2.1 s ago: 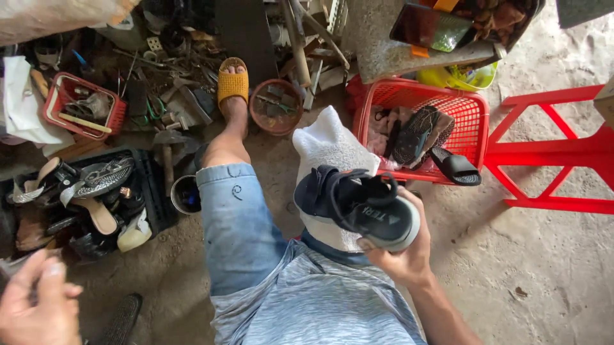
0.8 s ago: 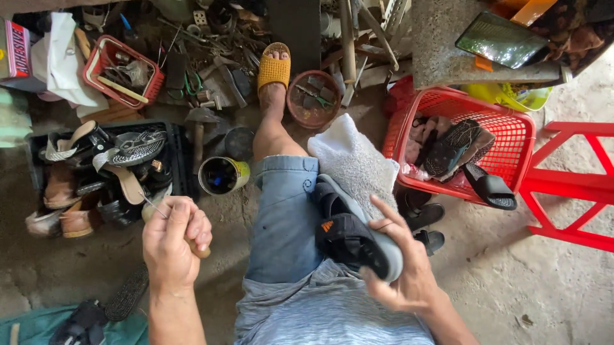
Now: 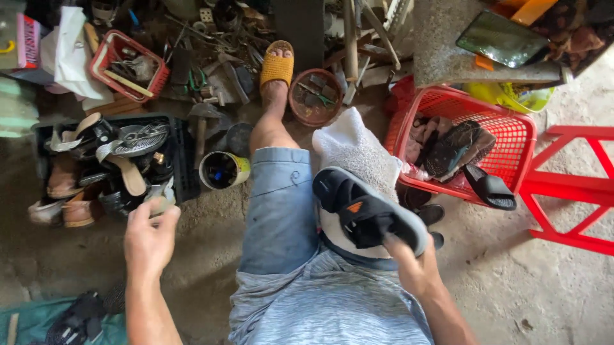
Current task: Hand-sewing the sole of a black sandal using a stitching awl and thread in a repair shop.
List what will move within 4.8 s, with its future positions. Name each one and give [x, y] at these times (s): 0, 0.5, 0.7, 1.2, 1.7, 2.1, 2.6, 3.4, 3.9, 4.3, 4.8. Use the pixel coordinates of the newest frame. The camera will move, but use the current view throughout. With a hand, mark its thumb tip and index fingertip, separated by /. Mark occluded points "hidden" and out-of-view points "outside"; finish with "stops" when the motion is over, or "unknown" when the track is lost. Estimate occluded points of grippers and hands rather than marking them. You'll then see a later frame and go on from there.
black sandal with grey sole and orange logo: [366, 213] [383, 215] [390, 215] [403, 217] [420, 216] [420, 214] [403, 212] [401, 207] [403, 204] stops
stitching awl: [159, 207] [288, 192] [318, 193] [332, 172] [364, 217] [349, 184] [360, 197] [377, 191] [384, 186] [380, 187] [373, 188]
left hand: [174, 211]/[167, 204] [303, 194]/[301, 166] [332, 193]/[330, 195] [327, 195]/[332, 165] [342, 241]/[363, 221] [335, 211]/[348, 189] [344, 219]/[353, 197] [362, 204]/[381, 188] [373, 198]/[389, 185] [367, 200]/[385, 184] [361, 200]/[375, 187]
right hand: [388, 237]/[384, 207] [421, 237]/[405, 236] [437, 228]/[422, 230] [441, 211]/[423, 216] [461, 224]/[452, 200] [466, 221]/[458, 201] [434, 199]/[425, 204] [430, 190]/[428, 193] [434, 187]/[430, 194] [436, 186]/[428, 192] [447, 191]/[437, 205]

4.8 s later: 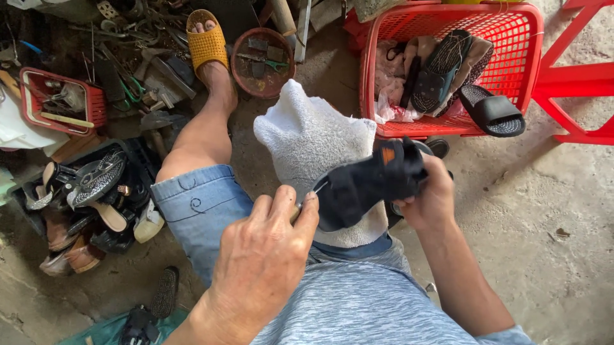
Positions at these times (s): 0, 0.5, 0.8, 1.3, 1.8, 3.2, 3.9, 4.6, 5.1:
black sandal with grey sole and orange logo: [369, 182] [331, 260] [305, 261] [316, 251] [314, 252] [285, 260] [280, 256] [291, 253] [279, 250]
stitching awl: [307, 198] hidden hidden hidden hidden [255, 224] [260, 215] [248, 225] [192, 247]
black thread: [297, 179] [297, 179] [297, 179] [297, 179] [297, 179] [306, 213] [318, 219] [279, 217] [250, 227]
left hand: [295, 217]/[310, 196] [278, 238]/[291, 215] [262, 245]/[269, 225] [283, 224]/[294, 207] [281, 211]/[299, 198] [243, 232]/[254, 225] [259, 226]/[254, 223] [273, 226]/[237, 237] [217, 246]/[187, 261]
right hand: [416, 156]/[406, 176] [336, 301]/[350, 245] [327, 294]/[297, 277] [333, 280]/[316, 273] [327, 293]/[308, 269] [305, 218]/[299, 212] [313, 220]/[315, 226] [328, 203]/[268, 207] [287, 211]/[261, 203]

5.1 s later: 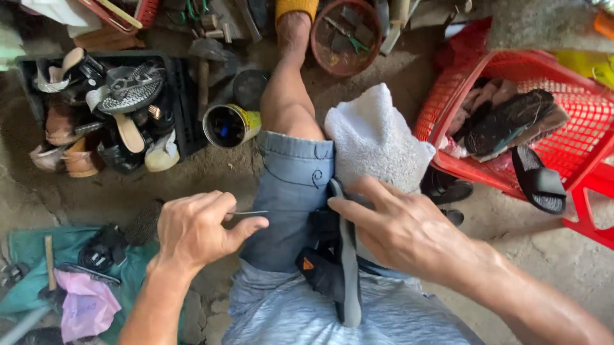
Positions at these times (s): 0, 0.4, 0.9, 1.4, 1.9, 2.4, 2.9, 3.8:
black sandal with grey sole and orange logo: [338, 255] [338, 253] [337, 263] [333, 260] [336, 257] [343, 251] [380, 260] [382, 268]
stitching awl: [235, 214] [272, 207] [284, 206] [296, 206] [299, 203] [293, 220] [325, 220] [373, 245]
black thread: [293, 211] [323, 206] [323, 199] [328, 194] [333, 191] [321, 209] [402, 217] [397, 235]
left hand: [265, 223]/[222, 225] [297, 217]/[257, 221] [302, 212]/[262, 224] [323, 216]/[319, 175] [335, 202]/[340, 202] [304, 213]/[303, 219] [342, 220]/[349, 212] [363, 209]/[378, 212]
right hand: [360, 220]/[335, 201] [384, 260]/[370, 244] [325, 214]/[324, 191] [333, 196]/[328, 190] [340, 199]/[340, 193] [339, 251]/[361, 194] [395, 252]/[409, 221] [401, 252]/[382, 232]

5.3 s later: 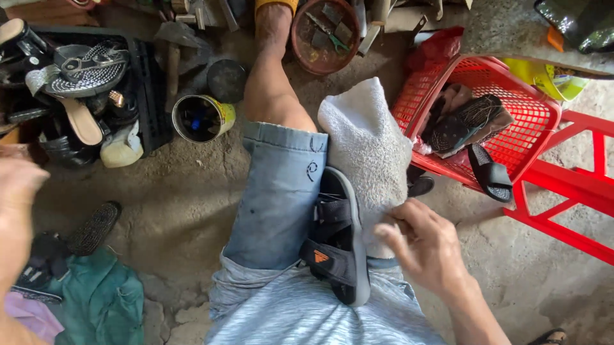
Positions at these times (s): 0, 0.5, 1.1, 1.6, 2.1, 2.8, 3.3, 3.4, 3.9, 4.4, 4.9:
black sandal with grey sole and orange logo: [338, 238] [338, 238] [338, 238] [374, 242] [410, 239] [432, 212] [429, 212] [429, 212] [430, 209] [428, 210] [413, 255]
stitching awl: hidden hidden [42, 196] [293, 226] [372, 216] [380, 201] [385, 194] [386, 193] [388, 189] [390, 190] [369, 209]
black thread: [369, 207] [382, 212] [381, 222] [433, 267] [471, 245] hidden hidden hidden hidden hidden hidden
right hand: [379, 229]/[387, 224] [416, 226]/[435, 245] [384, 255]/[402, 237] [369, 298]/[421, 260] [427, 300]/[458, 240] [480, 253]/[475, 216] [470, 255]/[475, 212] [473, 254]/[475, 210] [475, 247]/[475, 208] [473, 248]/[473, 212] [413, 288]/[449, 243]

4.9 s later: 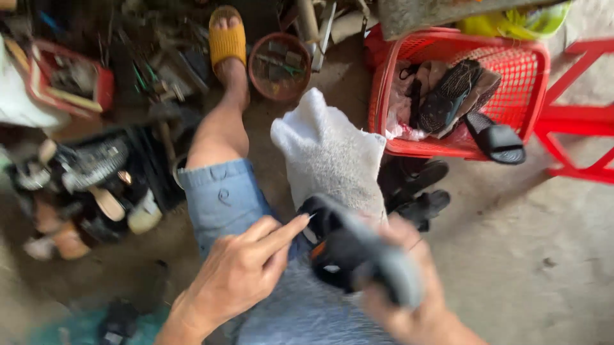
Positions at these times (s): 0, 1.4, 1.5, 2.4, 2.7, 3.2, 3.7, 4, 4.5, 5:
black sandal with grey sole and orange logo: [357, 251] [338, 244] [323, 252] [289, 276] [287, 271] [289, 263] [289, 263] [287, 265] [287, 265] [292, 284]
stitching awl: [309, 218] hidden hidden hidden [274, 235] [277, 232] [252, 255] [223, 283] [234, 260] [230, 263]
black thread: hidden [363, 218] [363, 218] [342, 241] [309, 216] [309, 214] [302, 219] [260, 255] [271, 237] [261, 240]
left hand: [280, 244]/[305, 217] [293, 224]/[298, 217] [281, 231]/[282, 221] [276, 240]/[267, 245] [282, 246]/[272, 239] [286, 244]/[272, 239] [284, 258]/[242, 267] [240, 280]/[213, 300] [255, 268]/[233, 273] [256, 275]/[226, 272]
right hand: [368, 285]/[390, 230] [317, 301]/[301, 289] [312, 307]/[303, 298] [337, 266]/[324, 268] [312, 232]/[309, 222] [315, 224]/[311, 213] [313, 229]/[303, 202] [315, 230]/[305, 221] [341, 223]/[332, 201] [253, 251]/[248, 237]

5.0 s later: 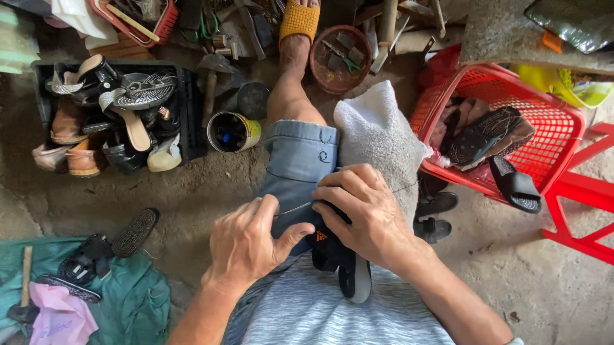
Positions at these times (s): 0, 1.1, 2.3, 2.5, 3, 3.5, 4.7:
stitching awl: [280, 215] [303, 208] [313, 208] [314, 206] [318, 207] hidden [310, 206]
black thread: [313, 202] [316, 190] [325, 191] [326, 190] [329, 190] [329, 200] [327, 184]
left hand: [308, 231]/[269, 223] [300, 222]/[298, 203] [308, 225]/[310, 209] [311, 226]/[311, 207] [316, 223]/[315, 208] [303, 221]/[307, 207] [304, 222]/[303, 208]
right hand: [315, 207]/[314, 193] [318, 197]/[319, 188] [330, 195]/[327, 195] [331, 194]/[326, 194] [338, 192]/[336, 199] [354, 183]/[352, 187] [337, 193]/[331, 199]

